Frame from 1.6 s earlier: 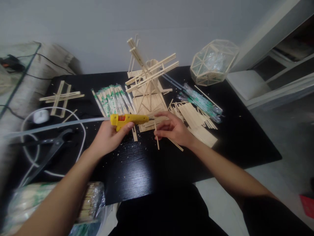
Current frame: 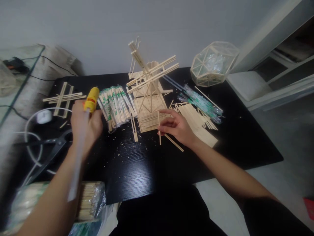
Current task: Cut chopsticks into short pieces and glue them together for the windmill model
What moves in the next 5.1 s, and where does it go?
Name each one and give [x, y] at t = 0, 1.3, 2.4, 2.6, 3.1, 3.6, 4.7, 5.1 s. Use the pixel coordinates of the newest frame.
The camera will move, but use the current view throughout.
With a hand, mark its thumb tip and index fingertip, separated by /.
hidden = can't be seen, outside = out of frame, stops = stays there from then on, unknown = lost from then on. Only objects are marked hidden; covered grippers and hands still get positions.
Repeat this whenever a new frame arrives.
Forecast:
yellow hot glue gun: [91, 102] [108, 116] stops
short chopstick piece: [159, 128] [165, 119] [160, 128] [160, 128] [160, 128] [159, 129] stops
short chopstick piece: hidden hidden [154, 124] [155, 126] [157, 128] stops
left hand: [99, 110]/[93, 104] [150, 126]/[147, 128] [155, 131]/[153, 131] [155, 132]/[156, 132] [157, 135]/[157, 135] [158, 136]/[158, 135] [159, 133]/[157, 131] [160, 132]/[157, 131]
right hand: [158, 129]/[159, 113] [164, 117]/[168, 105] [158, 127]/[164, 113] [158, 127]/[163, 113] [157, 129]/[163, 114] [157, 129]/[162, 114] [156, 130]/[161, 115] [159, 126]/[160, 115]

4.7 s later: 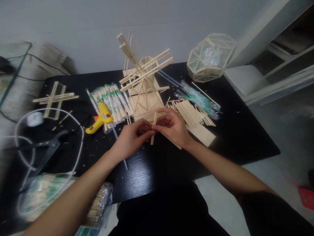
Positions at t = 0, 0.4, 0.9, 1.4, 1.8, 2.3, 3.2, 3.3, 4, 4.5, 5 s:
short chopstick piece: [155, 128] [154, 130] [153, 136] [154, 140] [155, 143] [155, 144] [155, 143] [155, 143] [156, 144] [155, 143] [158, 133]
short chopstick piece: [153, 128] [152, 130] [151, 136] [152, 140] [154, 143] [154, 144] [154, 143] [154, 144] [154, 144] [153, 143] [157, 132]
left hand: [155, 132]/[153, 130] [156, 131]/[153, 130] [156, 131]/[155, 132] [157, 134]/[156, 135] [157, 136]/[157, 138] [157, 138]/[158, 140] [157, 140]/[158, 142] [158, 140]/[158, 142] [157, 140]/[157, 142] [158, 140]/[158, 142] [160, 148]/[158, 150]
right hand: [152, 129]/[157, 113] [154, 125]/[156, 114] [155, 124]/[155, 119] [155, 127]/[155, 122] [156, 128]/[156, 122] [156, 129]/[157, 124] [156, 129]/[157, 125] [156, 129]/[157, 125] [156, 129]/[156, 123] [156, 129]/[156, 124] [161, 119]/[161, 113]

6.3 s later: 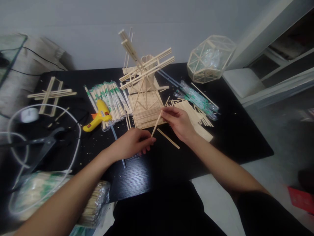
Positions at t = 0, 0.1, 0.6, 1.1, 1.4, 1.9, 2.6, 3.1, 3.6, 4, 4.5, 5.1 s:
short chopstick piece: [156, 125] [157, 125] [154, 122] [152, 121] [151, 120] [150, 120] [150, 120] [150, 119] [150, 119] stops
short chopstick piece: [156, 124] [156, 124] [153, 121] [151, 120] [150, 119] [149, 118] [149, 119] [149, 117] [149, 118] [149, 118] stops
left hand: [157, 141]/[150, 148] [157, 140]/[151, 149] [154, 132]/[151, 140] [152, 126]/[151, 134] [149, 125]/[151, 132] [150, 124]/[151, 132] [150, 125]/[150, 133] [149, 124]/[150, 131] [149, 124]/[150, 131] [149, 125]/[150, 132] [148, 126]/[146, 134] [149, 128]/[145, 135]
right hand: [161, 114]/[163, 110] [160, 114]/[162, 111] [160, 113]/[161, 112] [160, 117]/[160, 113] [162, 114]/[163, 110] [159, 118]/[154, 117] [168, 106]/[167, 106] [162, 113]/[163, 107] [164, 111]/[164, 106] [163, 111]/[166, 109] [172, 101]/[172, 102] [165, 108]/[166, 107]

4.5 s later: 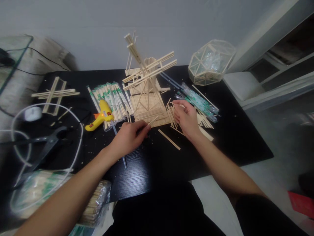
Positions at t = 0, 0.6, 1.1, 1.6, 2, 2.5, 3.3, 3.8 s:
right hand: [174, 102]/[174, 104] [167, 109]/[167, 108] [169, 107]/[169, 107] [166, 111]/[171, 106] [171, 104]/[172, 105] [156, 122]/[156, 122] [157, 121]/[157, 119] [160, 116]/[161, 118]

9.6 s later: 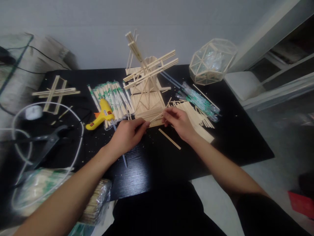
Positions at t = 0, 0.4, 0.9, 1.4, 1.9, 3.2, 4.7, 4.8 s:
yellow hot glue gun: [103, 114] [103, 114] [103, 114] [103, 114] [102, 111] [123, 121] [134, 128] [134, 128]
short chopstick piece: [156, 118] [156, 117] [157, 118] [157, 119] [152, 144] stops
short chopstick piece: [155, 117] [156, 117] [156, 117] [156, 118] [151, 144] stops
left hand: [149, 124]/[146, 132] [148, 124]/[145, 132] [149, 125]/[145, 133] [149, 126]/[144, 133] [101, 107]/[98, 104] [123, 127]/[119, 131] [136, 133]/[127, 138] [136, 133]/[127, 138]
right hand: [162, 113]/[163, 114] [164, 111]/[164, 111] [164, 112]/[164, 111] [162, 114]/[161, 111] [152, 131]/[155, 128] [153, 162]/[149, 129] [153, 164]/[146, 127] [152, 164]/[147, 127]

